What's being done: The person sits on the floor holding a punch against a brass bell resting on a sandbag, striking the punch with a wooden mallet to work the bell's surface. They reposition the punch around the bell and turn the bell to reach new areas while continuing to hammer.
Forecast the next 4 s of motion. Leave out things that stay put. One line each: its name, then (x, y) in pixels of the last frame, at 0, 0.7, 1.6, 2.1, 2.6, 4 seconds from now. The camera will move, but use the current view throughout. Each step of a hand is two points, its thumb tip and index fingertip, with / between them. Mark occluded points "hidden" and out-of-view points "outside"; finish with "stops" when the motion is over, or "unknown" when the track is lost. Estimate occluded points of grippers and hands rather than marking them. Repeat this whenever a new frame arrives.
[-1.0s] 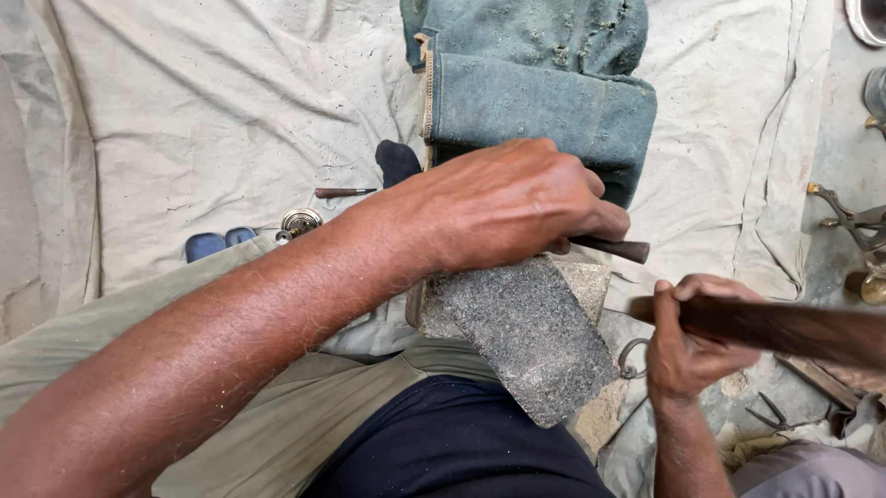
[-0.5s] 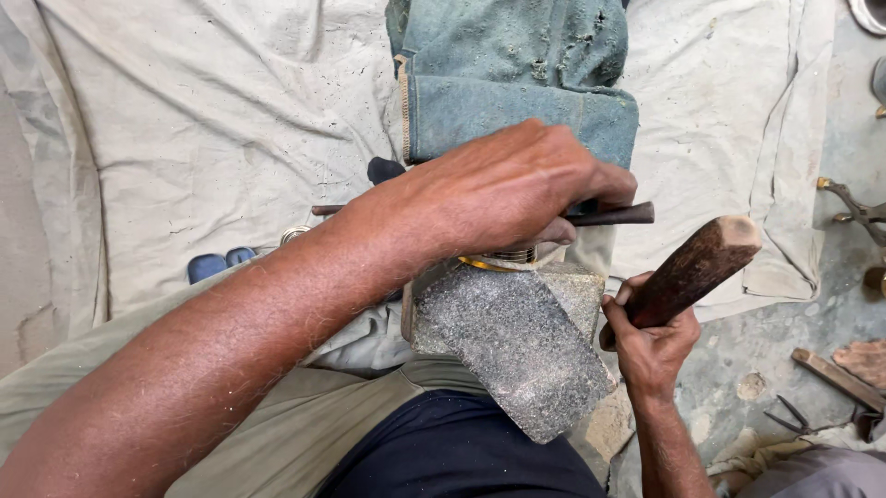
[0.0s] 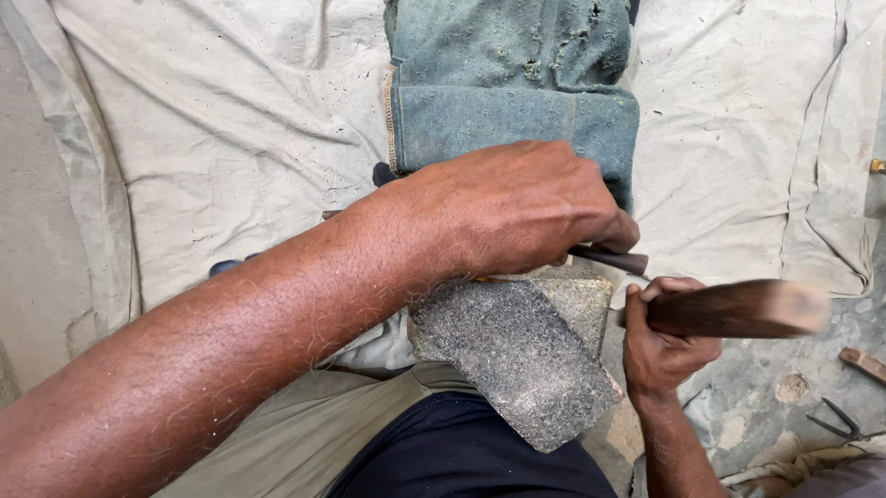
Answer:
dark metal punch: (598, 256) (572, 200) (493, 181) (559, 183) (592, 221) (583, 195)
dark wooden mallet stick: (727, 308) (726, 160) (724, 52) (769, 106) (732, 235) (689, 193)
left hand: (582, 234)/(616, 242) (552, 231)/(584, 178) (515, 207)/(482, 186) (547, 224)/(551, 167) (563, 247)/(592, 206) (558, 229)/(597, 171)
right hand: (629, 286)/(653, 280) (695, 235)/(710, 202) (713, 117)/(707, 48) (701, 194)/(707, 166) (667, 266)/(686, 248) (678, 239)/(694, 224)

